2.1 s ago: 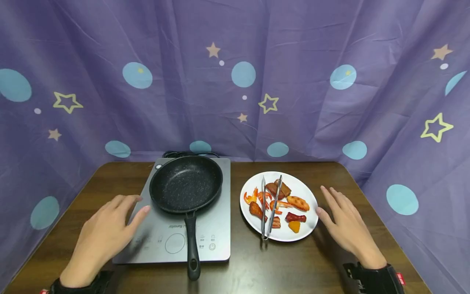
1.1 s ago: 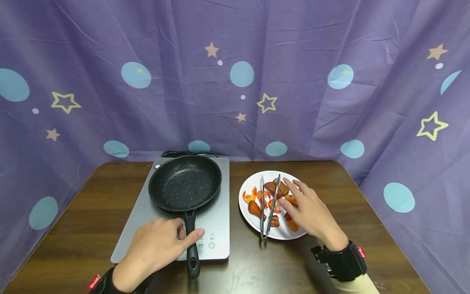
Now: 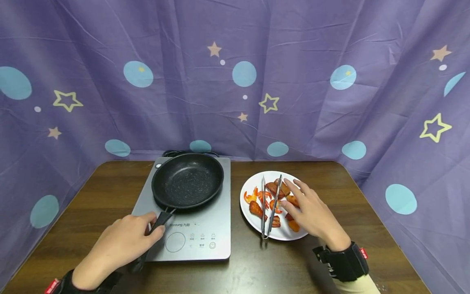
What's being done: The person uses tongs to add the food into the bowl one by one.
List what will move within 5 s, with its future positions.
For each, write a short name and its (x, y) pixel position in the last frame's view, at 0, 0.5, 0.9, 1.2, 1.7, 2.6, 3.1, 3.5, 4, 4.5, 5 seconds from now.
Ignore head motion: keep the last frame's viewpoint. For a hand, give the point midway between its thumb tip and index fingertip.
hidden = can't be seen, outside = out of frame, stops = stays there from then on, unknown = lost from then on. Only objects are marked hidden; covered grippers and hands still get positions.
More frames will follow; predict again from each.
metal tongs: (269, 209) (269, 209) (269, 209) (269, 209) (269, 208) (274, 198) (285, 190) (288, 209) (282, 213) (280, 218) (277, 217)
left hand: (156, 231) (140, 214) (132, 206) stops
right hand: (277, 191) (277, 192) (277, 192) (277, 192) (267, 200) (273, 200) (284, 198) (291, 211) (286, 221) (282, 224) (279, 221)

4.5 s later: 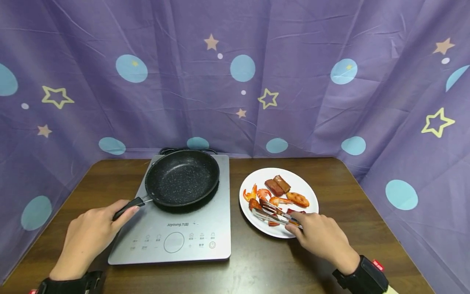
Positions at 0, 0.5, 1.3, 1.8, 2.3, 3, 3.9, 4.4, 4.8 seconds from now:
metal tongs: (281, 216) (278, 215) (279, 215) (281, 205) (256, 175) (212, 163) (197, 166) (203, 166) (207, 164)
orange-brown chicken drumstick: (256, 207) (257, 206) (257, 206) (258, 194) (230, 167) (193, 162) (180, 165) (181, 166) (184, 166)
right hand: (283, 223) (280, 220) (282, 221) (284, 210) (259, 184) (219, 170) (201, 170) (207, 169) (208, 165)

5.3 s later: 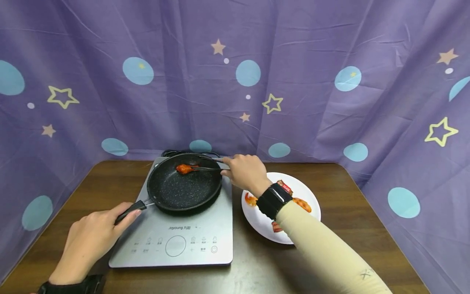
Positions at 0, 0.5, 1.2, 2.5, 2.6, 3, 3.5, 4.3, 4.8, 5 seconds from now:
metal tongs: (216, 165) (262, 160) (302, 200) (300, 222) (300, 222) (300, 223) (295, 221) (291, 221) (289, 214) (281, 199)
striped pork belly piece: (277, 227) (277, 227) (277, 227) (277, 227) (277, 227) (271, 223) (269, 220) (267, 216) (266, 209) (257, 193)
right hand: (217, 167) (263, 164) (305, 201) (305, 225) (305, 225) (304, 225) (298, 224) (297, 227) (298, 220) (288, 206)

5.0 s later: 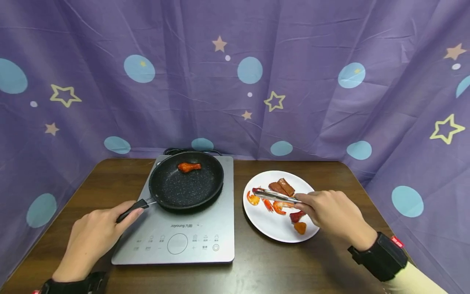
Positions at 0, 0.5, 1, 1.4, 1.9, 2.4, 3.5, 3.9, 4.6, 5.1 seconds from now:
metal tongs: (283, 198) (219, 172) (194, 173) (189, 175) (187, 178) (188, 178) (223, 164) (272, 171) (314, 203) (328, 210)
striped pork belly piece: (258, 191) (196, 166) (175, 170) (173, 171) (174, 175) stops
right hand: (290, 205) (230, 180) (199, 178) (194, 177) (192, 181) (193, 181) (231, 171) (276, 176) (319, 203) (329, 211)

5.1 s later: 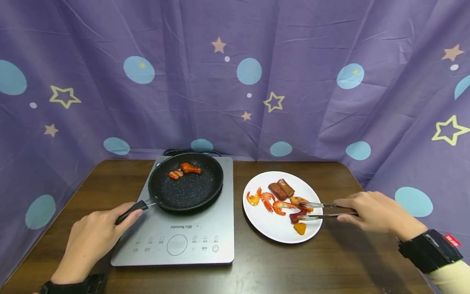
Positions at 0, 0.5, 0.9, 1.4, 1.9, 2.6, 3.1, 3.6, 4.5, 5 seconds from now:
metal tongs: (328, 211) (320, 215) (317, 216) (317, 216) (309, 204) (249, 178) (211, 178) (191, 180) (185, 182) (188, 182)
dark red chicken drumstick: (297, 216) (297, 216) (297, 215) (298, 215) (288, 202) (227, 173) (192, 178) (175, 179) (170, 183) (170, 183)
right hand: (329, 212) (323, 217) (321, 218) (322, 219) (314, 206) (254, 183) (219, 183) (195, 185) (191, 184) (195, 184)

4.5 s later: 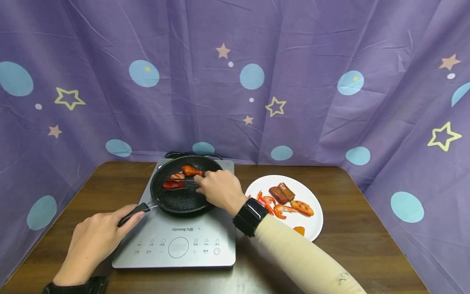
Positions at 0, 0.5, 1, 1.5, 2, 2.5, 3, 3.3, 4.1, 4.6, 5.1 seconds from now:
metal tongs: (187, 184) (190, 184) (195, 182) (241, 168) (289, 178) (312, 194) (326, 206) (326, 210) (325, 212) (325, 213) (324, 207)
orange grilled chicken wing: (302, 208) (302, 208) (302, 208) (302, 208) (302, 208) (302, 208) (302, 208) (302, 208) (302, 203) (300, 203) (299, 197)
right hand: (193, 186) (197, 186) (200, 185) (246, 170) (293, 181) (315, 199) (327, 212) stops

